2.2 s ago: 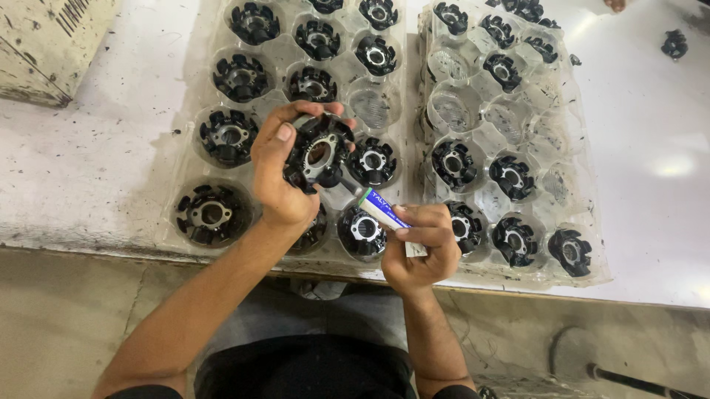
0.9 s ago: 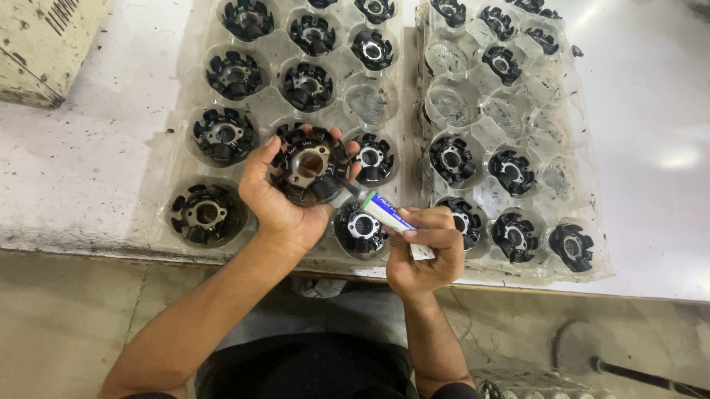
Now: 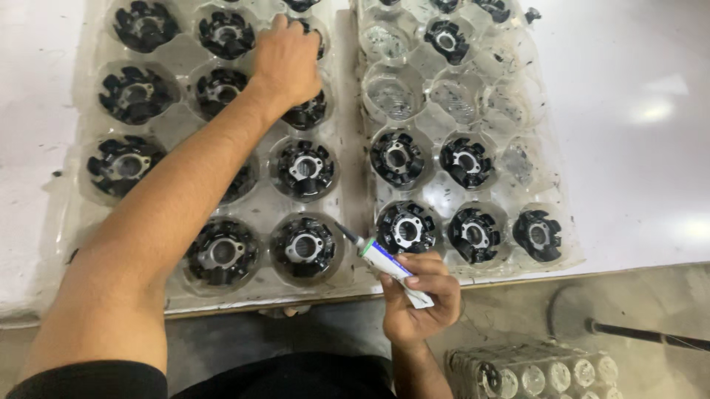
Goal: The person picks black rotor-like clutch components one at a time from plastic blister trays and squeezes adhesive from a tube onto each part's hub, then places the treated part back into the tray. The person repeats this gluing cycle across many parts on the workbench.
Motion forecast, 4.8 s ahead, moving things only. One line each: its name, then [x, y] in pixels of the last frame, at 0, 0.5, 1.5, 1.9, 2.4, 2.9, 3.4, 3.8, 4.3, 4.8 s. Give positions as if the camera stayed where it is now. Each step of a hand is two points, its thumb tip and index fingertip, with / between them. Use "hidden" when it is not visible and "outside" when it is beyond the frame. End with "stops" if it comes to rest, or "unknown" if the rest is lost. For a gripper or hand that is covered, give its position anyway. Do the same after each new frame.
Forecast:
white and blue adhesive tube: [388, 264] [401, 274] [339, 240] [332, 281] [338, 293] [332, 281] [333, 280] [335, 274] [331, 273] [330, 264]
black rotor with metal hub: [311, 42] [303, 47] [213, 223] [202, 274] [209, 284] [220, 262] [219, 259] [206, 242] [224, 240] [221, 231]
left hand: [310, 70]/[308, 53] [318, 58]/[300, 35] [177, 231]/[220, 160] [207, 266]/[225, 214] [215, 275]/[241, 231] [226, 249]/[248, 212] [221, 239]/[245, 203] [168, 223]/[210, 187] [188, 218]/[231, 193] [185, 206]/[227, 184]
right hand: [385, 274]/[413, 280] [398, 281]/[425, 292] [345, 252]/[364, 241] [337, 287]/[358, 298] [340, 294]/[361, 313] [351, 294]/[350, 304] [346, 285]/[352, 303] [336, 273]/[357, 297] [332, 273]/[349, 295] [333, 270]/[354, 289]

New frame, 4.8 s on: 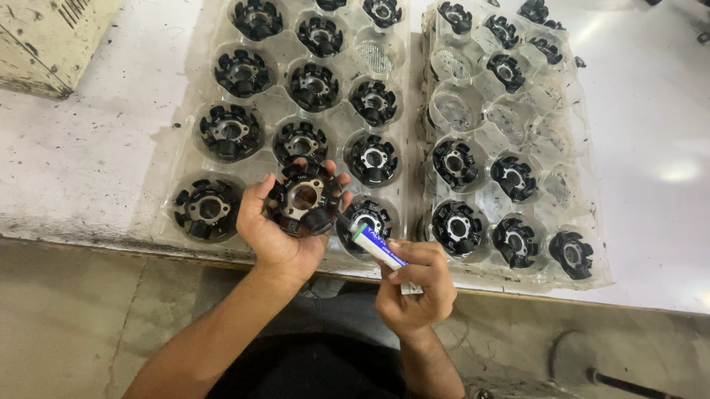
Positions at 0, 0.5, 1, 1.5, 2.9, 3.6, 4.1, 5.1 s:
white and blue adhesive tube: [380, 248] [414, 252] [446, 274] [450, 287] [366, 154] [364, 165] [365, 169] [372, 181]
black rotor with metal hub: [304, 197] [347, 81] [379, 53] stops
black rotor with metal hub: outside outside outside outside [305, 87] [315, 100] [310, 99] [309, 126]
left hand: [267, 174]/[303, 162] [327, 47]/[334, 51] [368, 26]/[361, 22] outside [268, 48]/[309, 48] [286, 73]/[325, 70] [279, 67]/[319, 65] [260, 102]/[307, 101]
right hand: [381, 254]/[401, 273] [407, 256]/[426, 276] [439, 272]/[459, 293] [445, 287]/[468, 306] [365, 166]/[386, 171] [373, 174]/[383, 186] [377, 177]/[385, 190] [376, 186]/[394, 205]

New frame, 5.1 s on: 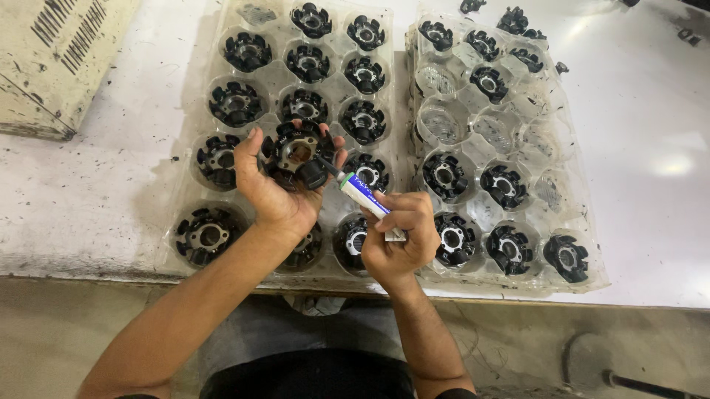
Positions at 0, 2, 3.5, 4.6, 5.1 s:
white and blue adhesive tube: [365, 198] [384, 288] [363, 175] [357, 189] [364, 190]
black rotor with metal hub: [297, 154] [255, 9] stops
black rotor with metal hub: [312, 20] [308, 27] [302, 126] [304, 136] [298, 147]
left hand: [253, 130]/[298, 126] [324, 39]/[298, 22] [280, 98]/[308, 86] [283, 110]/[309, 96] [261, 126]/[296, 115]
right hand: [369, 203]/[387, 221] [379, 290]/[407, 305] [366, 186]/[379, 192] [370, 199]/[370, 204] [373, 198]/[382, 210]

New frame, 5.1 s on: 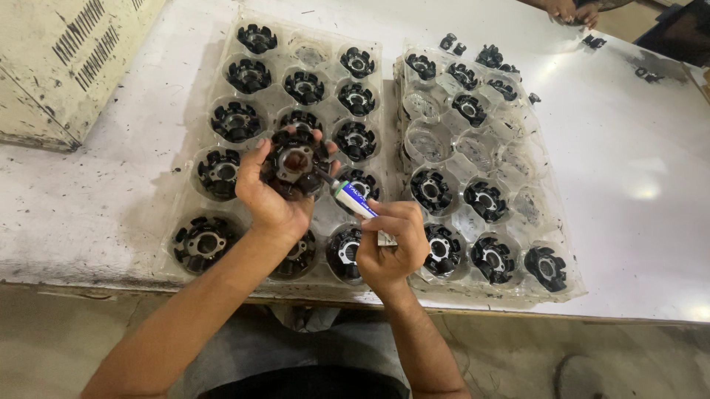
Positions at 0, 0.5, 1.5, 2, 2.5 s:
white and blue adhesive tube: [356, 203] [356, 210] [385, 240] [383, 265] [380, 274]
black rotor with metal hub: [295, 162] [294, 170] [285, 87] [285, 76] [285, 68]
left hand: [261, 142]/[293, 133] [259, 150]/[293, 144] [262, 58]/[276, 62] unknown
right hand: [365, 210]/[373, 221] [367, 222]/[372, 229] [387, 249]/[400, 253] [383, 274]/[399, 280] [379, 280]/[397, 290]

